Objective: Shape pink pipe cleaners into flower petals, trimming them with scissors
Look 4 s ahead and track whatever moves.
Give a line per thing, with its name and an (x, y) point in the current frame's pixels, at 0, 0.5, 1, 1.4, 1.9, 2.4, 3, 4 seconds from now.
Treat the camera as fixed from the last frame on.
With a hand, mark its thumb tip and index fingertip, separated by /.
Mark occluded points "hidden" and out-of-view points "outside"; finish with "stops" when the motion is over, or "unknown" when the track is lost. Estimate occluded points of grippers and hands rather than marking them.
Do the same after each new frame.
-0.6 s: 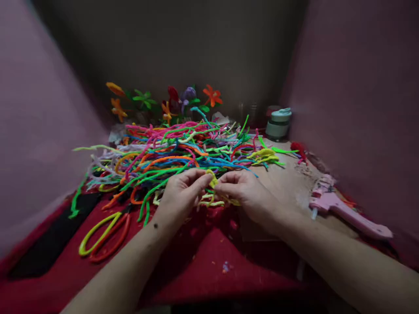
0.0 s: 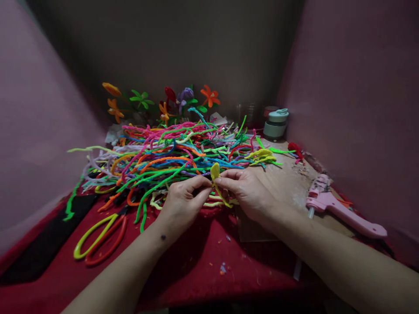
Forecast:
yellow pipe cleaner petal: (215, 174) (215, 175) (213, 179) (213, 180) (211, 181) (211, 181) (207, 180) (210, 186)
left hand: (212, 188)/(215, 192) (217, 186)/(214, 192) (207, 191)/(210, 199) (216, 185)/(215, 185) (211, 184)/(214, 187) (211, 185)/(210, 190) (211, 183)/(206, 187) (211, 182)/(211, 187)
right hand: (218, 180)/(222, 188) (219, 184)/(218, 188) (217, 187)/(217, 196) (221, 189)/(220, 201) (218, 185)/(213, 191) (216, 186)/(217, 189) (214, 187)/(214, 194) (214, 198)/(220, 205)

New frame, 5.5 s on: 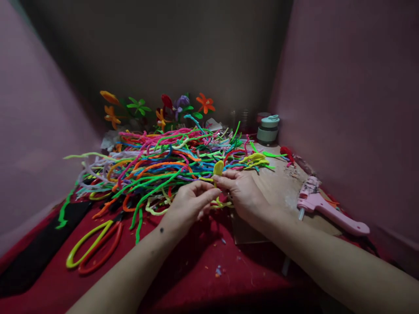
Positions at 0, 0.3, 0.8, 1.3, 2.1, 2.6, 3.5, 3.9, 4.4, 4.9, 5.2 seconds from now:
left hand: (221, 190)/(218, 193) (229, 200)/(222, 212) (230, 207)/(224, 202) (229, 203)/(223, 208) (219, 171)/(212, 181) (219, 179)/(217, 182) (218, 185)/(223, 187) (219, 184)/(217, 190) (218, 189)/(219, 192) (211, 189)/(218, 203) (216, 193)/(214, 202)
right hand: (214, 176)/(216, 180) (216, 177)/(220, 184) (215, 178)/(219, 184) (215, 177)/(219, 184) (217, 177)/(220, 180) (218, 176)/(221, 178) (222, 181)/(227, 188) (223, 181)/(221, 189) (219, 184)/(228, 189) (216, 186)/(215, 189) (218, 185)/(217, 190)

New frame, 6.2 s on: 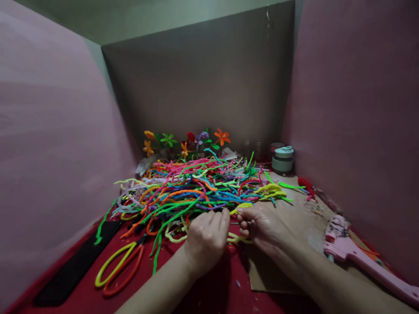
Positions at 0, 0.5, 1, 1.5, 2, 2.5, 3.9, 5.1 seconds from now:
yellow pipe cleaner petal: (242, 208) (240, 203) (241, 202) (230, 193) (260, 183) hidden hidden hidden
left hand: (224, 225)/(230, 212) (237, 218)/(239, 225) (237, 217)/(236, 226) (228, 208)/(224, 214) (258, 187)/(252, 194) (265, 181)/(263, 183) (174, 170)/(176, 172) (205, 197)/(204, 204)
right hand: (237, 212)/(240, 215) (238, 203)/(235, 205) (241, 200)/(237, 208) (236, 205)/(238, 208) (227, 239)/(245, 253) (236, 225)/(245, 242) (180, 181)/(180, 164) (244, 163)/(239, 162)

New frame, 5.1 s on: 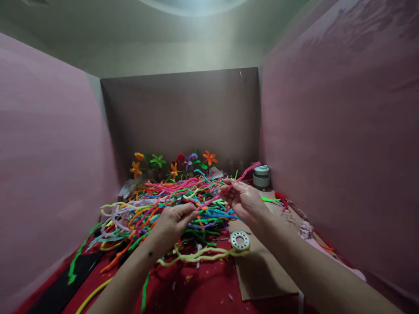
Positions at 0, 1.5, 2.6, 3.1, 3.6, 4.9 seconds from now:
pink pipe cleaner: (219, 196) (204, 208) (207, 220) (206, 218) (217, 248) (220, 216)
left hand: (200, 212)/(199, 220) (167, 207)/(168, 208) (174, 208)/(169, 215) (171, 209)/(165, 215) (194, 203)/(194, 205) (205, 189)/(199, 196)
right hand: (232, 181)/(227, 180) (243, 197)/(239, 196) (248, 192)/(249, 202) (245, 196)/(255, 211) (235, 208)/(228, 213) (231, 213)/(231, 222)

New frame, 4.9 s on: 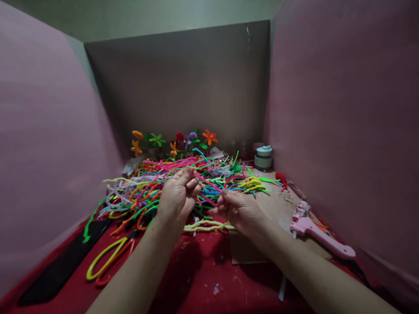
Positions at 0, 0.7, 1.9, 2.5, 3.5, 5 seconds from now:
pink pipe cleaner: (211, 194) (203, 197) (206, 182) (203, 188) (203, 189) (207, 187)
left hand: (196, 167)/(191, 174) (191, 163)/(188, 169) (206, 184)/(205, 182) (206, 186)/(204, 192) (206, 186)/(206, 191) (213, 193)/(212, 198)
right hand: (223, 191)/(222, 200) (209, 203)/(203, 211) (211, 191)/(209, 200) (210, 197)/(207, 204) (206, 204)/(207, 207) (208, 202)/(210, 208)

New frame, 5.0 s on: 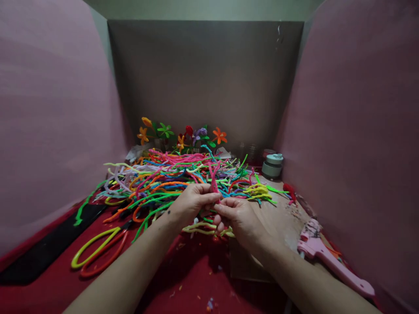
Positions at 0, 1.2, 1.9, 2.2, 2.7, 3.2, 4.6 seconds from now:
pink pipe cleaner: (214, 188) (215, 184) (215, 185) (214, 185) (230, 185) stops
left hand: (221, 195)/(218, 200) (223, 193)/(217, 201) (221, 193)/(214, 199) (220, 193)/(215, 197) (227, 202)/(227, 208) (227, 205)/(222, 209) (223, 209)/(218, 207)
right hand: (214, 204)/(214, 211) (215, 206)/(216, 210) (217, 206)/(219, 209) (216, 206)/(218, 208) (226, 192)/(228, 196) stops

